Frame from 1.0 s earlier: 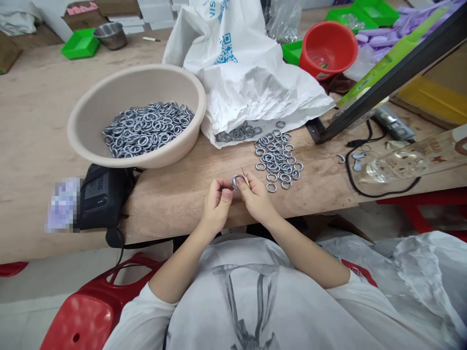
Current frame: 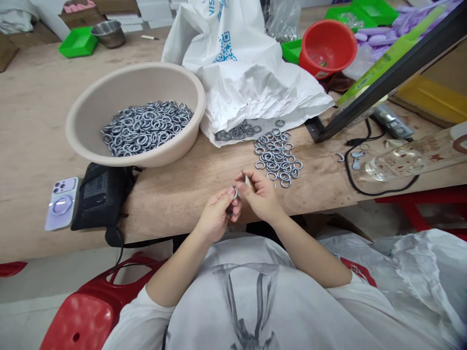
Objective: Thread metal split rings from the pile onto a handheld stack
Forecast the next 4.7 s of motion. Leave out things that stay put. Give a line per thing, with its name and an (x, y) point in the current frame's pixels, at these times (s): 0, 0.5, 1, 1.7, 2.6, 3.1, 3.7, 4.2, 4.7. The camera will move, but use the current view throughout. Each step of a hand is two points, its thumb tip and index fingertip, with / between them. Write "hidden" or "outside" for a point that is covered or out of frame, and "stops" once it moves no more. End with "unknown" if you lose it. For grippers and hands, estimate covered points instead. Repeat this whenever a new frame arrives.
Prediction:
small blade with white handle: (248, 181) (237, 197) (248, 173) (241, 186) (261, 167) (244, 181) (237, 198) (274, 177) (250, 167)
stack of silver rings: (233, 196) (233, 194) (224, 198) (227, 196) (230, 204) (233, 201) (230, 202) (227, 203) (218, 201)
single silver ring: hidden (246, 175) (239, 182) (229, 192) hidden hidden hidden hidden hidden
left hand: (237, 187)/(234, 205) (236, 191)/(231, 206) (228, 189)/(231, 188) (231, 184)/(228, 200) (236, 194)/(238, 203) (232, 183)/(239, 198) (234, 187)/(231, 200) (234, 192)/(235, 196) (225, 180)/(224, 190)
right hand: (237, 184)/(237, 183) (233, 200)/(241, 210) (244, 178)/(247, 177) (235, 189)/(237, 196) (254, 171)/(260, 168) (234, 184)/(236, 191) (230, 204)/(241, 209) (267, 179)/(272, 179) (246, 172)/(251, 174)

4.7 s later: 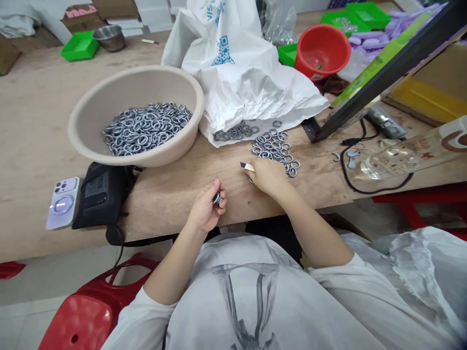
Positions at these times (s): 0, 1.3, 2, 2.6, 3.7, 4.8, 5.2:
small blade with white handle: (248, 166) (246, 184) (246, 182) (240, 185) (256, 171) (240, 187) (244, 188)
stack of silver rings: (217, 198) (220, 206) (228, 207) (228, 208) (223, 204) (228, 203) (225, 199)
left hand: (223, 178)/(222, 188) (232, 185)/(227, 200) (234, 183)/(237, 200) (232, 183)/(232, 202) (232, 189)/(232, 206) (238, 189)/(234, 200) (233, 186)/(230, 196)
right hand: (244, 171)/(249, 173) (229, 198)/(234, 194) (232, 181)/(227, 183) (229, 184)/(227, 186) (244, 175)/(249, 176) (229, 190)/(231, 188) (242, 189)/(244, 200)

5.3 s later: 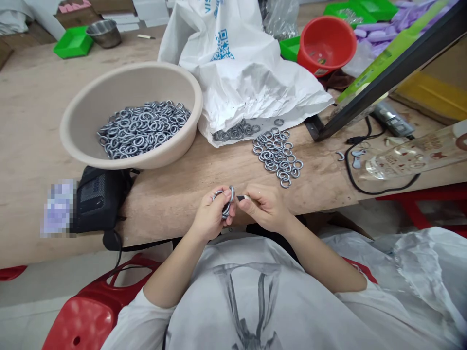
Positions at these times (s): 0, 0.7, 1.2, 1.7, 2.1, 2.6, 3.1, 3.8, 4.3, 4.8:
small blade with white handle: (243, 197) (276, 165) (266, 170) (255, 175) (245, 180) (238, 185) (240, 171) (219, 177) (233, 187) (230, 197)
stack of silver rings: (228, 202) (147, 119) hidden hidden hidden hidden hidden hidden hidden hidden
stack of silver rings: hidden hidden hidden hidden (233, 190) (225, 189) (240, 217) (196, 200) (224, 199) (223, 199)
pile of loose silver rings: (277, 155) (277, 155) (276, 159) (263, 167) (266, 164) stops
single silver ring: hidden hidden hidden (229, 174) (227, 175) (227, 175) (227, 175) (226, 184) (225, 193) hidden
left hand: (235, 189)/(231, 200) (158, 123)/(161, 124) (254, 164)/(255, 149) (226, 180)/(224, 180) (233, 183)/(233, 193) (226, 180)/(226, 202) (235, 201)/(233, 223) (199, 189)/(201, 192) (228, 190)/(227, 205) (224, 187)/(223, 204)
right hand: (240, 201)/(247, 211) (269, 164)/(269, 173) (272, 132)/(265, 128) (253, 155)/(243, 145) (231, 181)/(238, 192) (233, 186)/(236, 194) (235, 177)/(241, 187) (222, 178)/(222, 180) (220, 195)/(224, 191) (228, 202)/(235, 207)

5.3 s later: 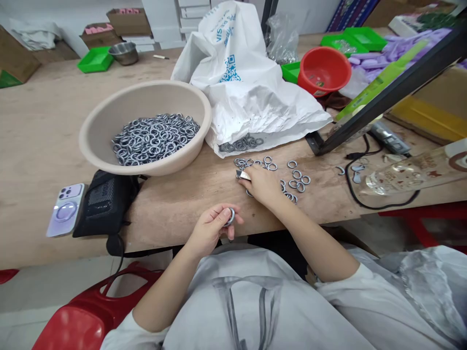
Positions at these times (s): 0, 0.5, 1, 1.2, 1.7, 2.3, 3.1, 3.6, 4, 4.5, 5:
small blade with white handle: (243, 175) (251, 180) (250, 200) (254, 188) (234, 205) (239, 177) (244, 193) (234, 208) (243, 164) (241, 175) (245, 196)
stack of silver rings: (229, 216) (218, 209) (234, 206) (233, 208) (227, 211) (212, 211) (230, 218) (228, 216) (222, 219) (213, 212) (232, 214)
single silver ring: hidden (239, 180) (239, 180) (239, 180) (239, 180) (235, 180) (235, 205) hidden hidden hidden hidden
left hand: (232, 209)/(237, 212) (227, 193)/(226, 201) (241, 197)/(236, 207) (239, 195)/(235, 209) (231, 198)/(227, 211) (217, 200)/(220, 202) (238, 198)/(233, 215) (231, 195)/(230, 217) (228, 207)/(232, 216) (218, 194)/(218, 203) (234, 195)/(238, 208)
right hand: (241, 179)/(244, 176) (238, 182)/(240, 188) (236, 199)/(231, 197) (243, 190)/(239, 199) (230, 208)/(243, 218) (239, 180)/(239, 182) (236, 197)/(238, 200) (231, 211)/(241, 218) (235, 169)/(241, 166) (228, 176)/(230, 184) (237, 193)/(233, 196)

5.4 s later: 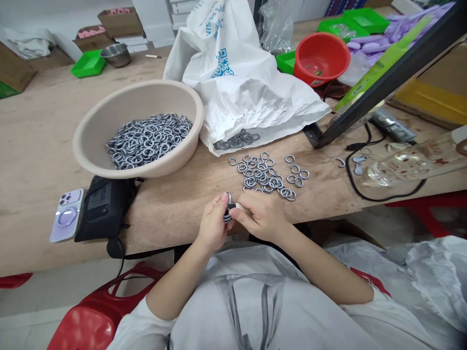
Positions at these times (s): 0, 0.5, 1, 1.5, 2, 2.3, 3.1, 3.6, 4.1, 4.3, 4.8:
small blade with white handle: (235, 205) (227, 209) (231, 161) (236, 182) (242, 191) (243, 186) (242, 164) (231, 191) (242, 180) (234, 200) (229, 195)
stack of silver rings: (228, 211) (220, 215) (210, 216) (213, 202) (229, 215) (226, 213) (218, 212) (212, 202) (225, 208) (225, 208) (218, 213)
left hand: (232, 192)/(228, 208) (220, 195)/(221, 210) (211, 201)/(219, 201) (226, 192)/(226, 199) (240, 198)/(235, 213) (232, 193)/(230, 211) (222, 201)/(226, 197) (220, 192)/(220, 200) (229, 189)/(230, 204) (230, 188)/(229, 203) (230, 199)/(227, 212)
right hand: (230, 210)/(243, 216) (219, 214)/(235, 220) (231, 163)/(234, 164) (228, 188)/(236, 195) (228, 201)/(232, 198) (237, 191)/(243, 201) (240, 169)/(243, 166) (222, 195)/(222, 202) (236, 188)/(234, 196) (232, 203)/(240, 210) (233, 189)/(242, 202)

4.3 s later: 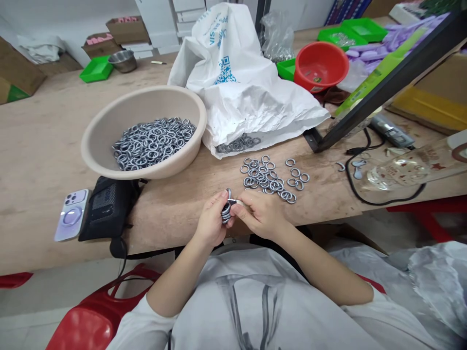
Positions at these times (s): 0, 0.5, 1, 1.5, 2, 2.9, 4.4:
small blade with white handle: (236, 201) (230, 196) (241, 172) (237, 181) (250, 192) (249, 170) (232, 204)
stack of silver rings: (226, 209) (219, 214) (212, 220) (212, 213) (232, 213) (229, 212) hidden
left hand: (231, 190)/(230, 205) (231, 201)/(228, 213) (220, 203)/(222, 215) (215, 194)/(220, 201) (236, 196)/(236, 206) (234, 199)/(229, 213) (228, 195)/(226, 206)
right hand: (233, 204)/(241, 212) (234, 191)/(243, 204) (232, 179)/(237, 183) (228, 183)/(232, 192) (236, 196)/(239, 196) (244, 171)/(249, 181) (227, 209)/(238, 217)

